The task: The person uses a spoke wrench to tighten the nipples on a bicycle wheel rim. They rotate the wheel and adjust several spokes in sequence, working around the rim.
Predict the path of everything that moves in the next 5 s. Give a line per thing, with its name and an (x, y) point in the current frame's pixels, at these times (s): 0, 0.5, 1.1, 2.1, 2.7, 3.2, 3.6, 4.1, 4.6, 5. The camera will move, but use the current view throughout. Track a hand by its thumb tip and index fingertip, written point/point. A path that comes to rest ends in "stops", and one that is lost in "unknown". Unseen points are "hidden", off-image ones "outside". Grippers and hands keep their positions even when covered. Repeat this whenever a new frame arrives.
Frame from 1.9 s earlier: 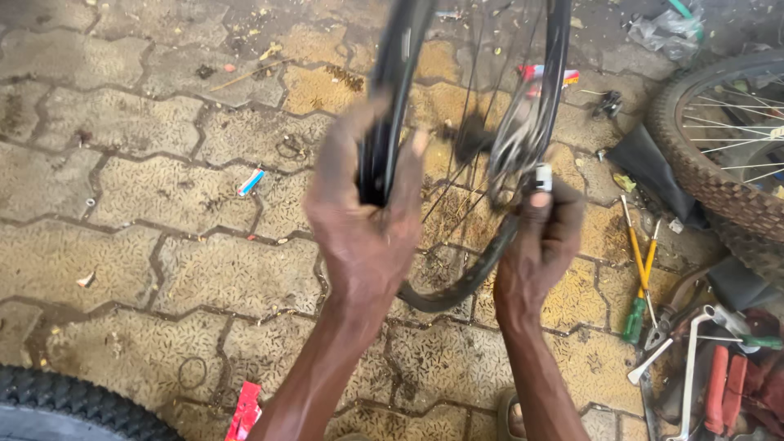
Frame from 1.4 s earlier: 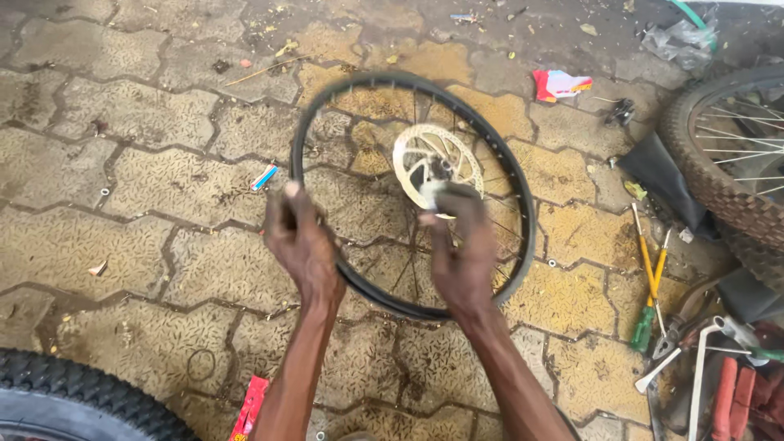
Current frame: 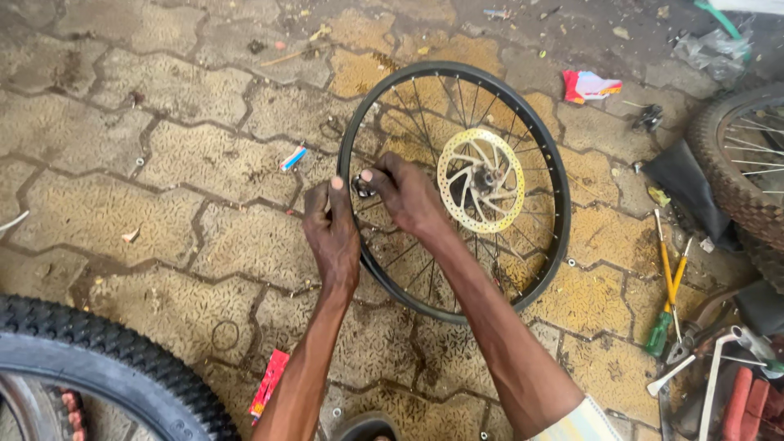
round silver spoke wrench: (364, 185) (363, 184) (364, 178) (366, 171) (368, 170) (367, 172) (364, 171) (367, 172) stops
left hand: (335, 184)/(345, 190) (336, 180)/(346, 180) (335, 180)/(345, 179) (355, 182)/(353, 167) (341, 194)/(346, 161) stops
right hand: (371, 187)/(372, 191) (362, 198)/(365, 184) (367, 188)/(374, 177) (379, 183)/(378, 175) (363, 182)/(364, 166) (369, 175)/(379, 172) (368, 175)/(371, 170) (372, 177)/(378, 175) (373, 175)/(378, 171) (365, 183)/(371, 164)

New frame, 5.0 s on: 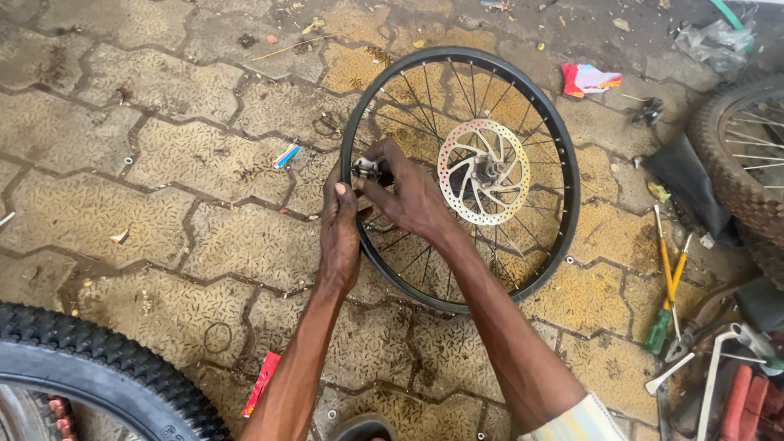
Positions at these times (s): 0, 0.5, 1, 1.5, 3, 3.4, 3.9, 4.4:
black bicycle wheel with disc rotor: (459, 180) (464, 181) (470, 178) (468, 176) (472, 172) stops
round silver spoke wrench: (366, 169) (368, 165) (370, 168) (378, 195) (358, 178) (375, 201) hidden hidden
left hand: (339, 193)/(345, 161) (348, 180)/(349, 154) (356, 170)/(352, 147) (339, 173)/(352, 158) (357, 203)/(361, 193) (359, 205)/(353, 183) (342, 198)/(336, 181) (367, 186)/(371, 179)
right hand: (361, 183)/(367, 164) (362, 183)/(374, 137) (395, 179)/(392, 170) (398, 170)/(393, 167) (405, 197)/(397, 186) (386, 206)/(383, 189) (388, 208)/(380, 194) (372, 294)/(358, 283)

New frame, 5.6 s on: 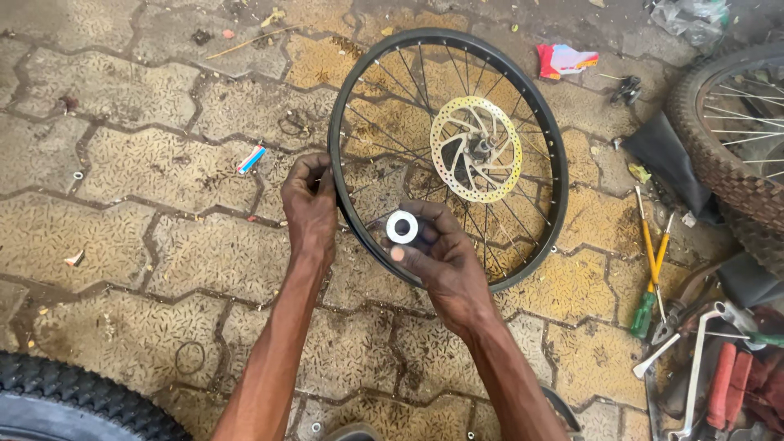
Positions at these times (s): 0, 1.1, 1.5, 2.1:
round silver spoke wrench: (402, 227) (402, 190) (367, 173) (358, 182)
left hand: (338, 171)/(338, 162) (334, 192)/(328, 175) (340, 199)/(339, 186) (336, 195)/(341, 190)
right hand: (392, 254)/(402, 210) (398, 218)/(400, 172) (364, 189)/(362, 155) (374, 180)/(372, 171)

